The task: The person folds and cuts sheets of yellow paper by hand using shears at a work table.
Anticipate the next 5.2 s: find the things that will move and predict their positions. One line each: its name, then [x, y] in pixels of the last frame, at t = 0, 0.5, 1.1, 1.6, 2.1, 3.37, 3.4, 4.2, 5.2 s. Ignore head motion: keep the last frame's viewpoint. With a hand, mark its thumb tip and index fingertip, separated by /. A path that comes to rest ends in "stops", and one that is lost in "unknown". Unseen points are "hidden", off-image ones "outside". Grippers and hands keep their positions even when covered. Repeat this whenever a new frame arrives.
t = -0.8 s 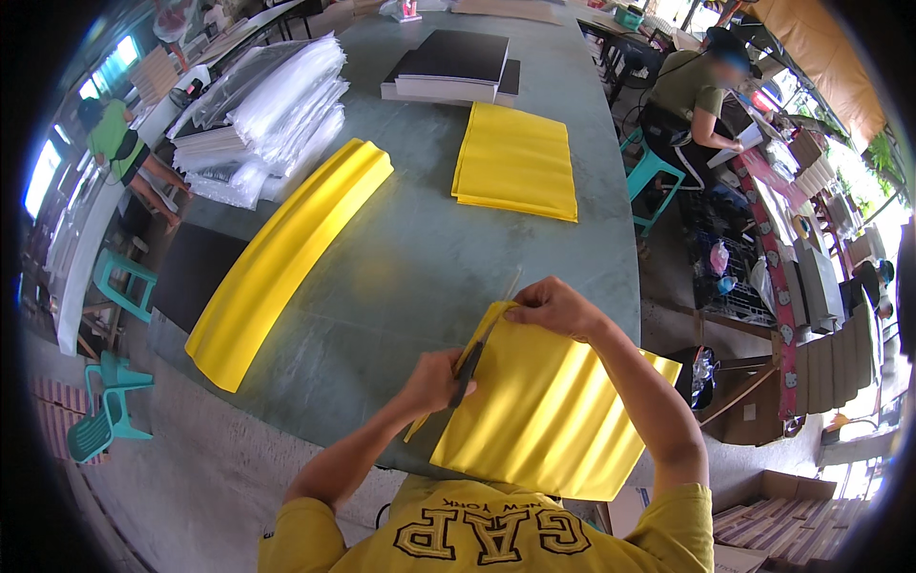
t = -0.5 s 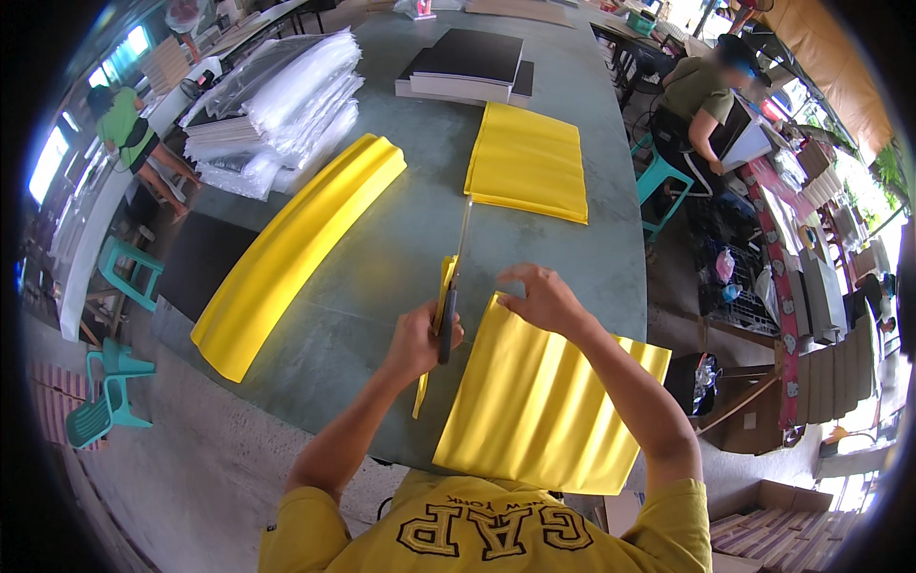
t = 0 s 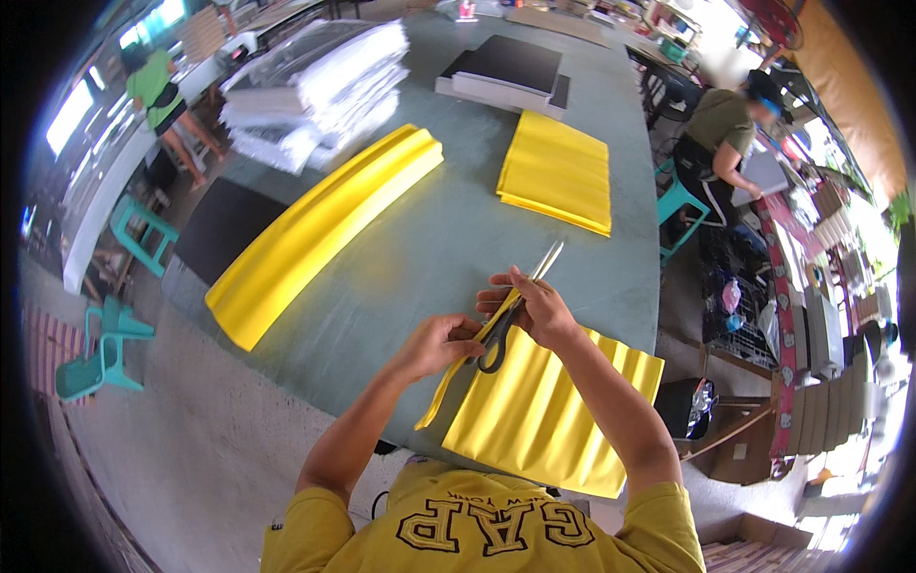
black-handled shears: [512, 312] [487, 318] [493, 330] [472, 344] [535, 369] [421, 300] [420, 303] [431, 334] [413, 387]
folded wavy yellow paper sheet: [551, 408] [551, 408] [551, 408] [551, 408] [551, 408] [562, 296] [559, 297] [708, 295] [626, 311]
thin yellow paper strip: [461, 358] [272, 449] [398, 432] hidden hidden hidden hidden hidden hidden
left hand: [478, 347]/[477, 336] [235, 422]/[247, 423] [374, 438]/[385, 435] [284, 420]/[282, 415] [499, 399]/[502, 379] [432, 329]/[424, 328] [431, 335]/[423, 332] [437, 364]/[430, 363] [431, 421]/[427, 412]
right hand: [512, 266]/[488, 283] [478, 275]/[459, 291] [482, 286]/[470, 296] [470, 300]/[458, 309] [552, 324]/[532, 338] [596, 377]/[589, 374] [592, 378]/[585, 376] [670, 372]/[668, 332] [679, 437]/[693, 418]

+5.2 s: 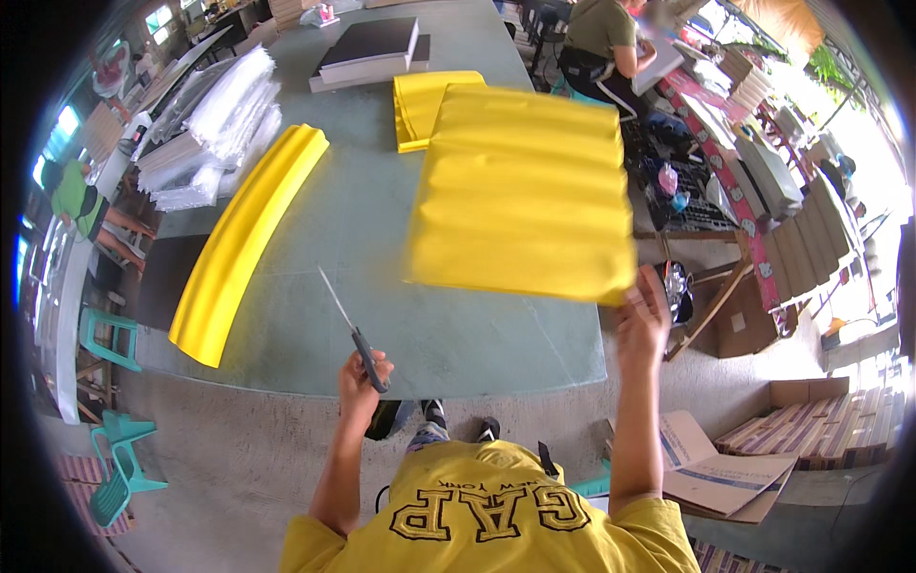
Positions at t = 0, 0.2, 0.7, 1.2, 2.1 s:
black-handled shears: [359, 340] [398, 375] [414, 431] [406, 451] [452, 470]
folded wavy yellow paper sheet: [524, 193] [499, 267] [504, 263] [480, 299] [473, 308]
left hand: [387, 367]/[381, 360] [419, 397]/[411, 389] [437, 455]/[428, 450] [425, 472]/[418, 465] [446, 497]/[444, 487]
right hand: [633, 292]/[644, 273] [558, 383]/[561, 364] [488, 353]/[491, 326] [481, 392]/[477, 373] [515, 410]/[508, 409]

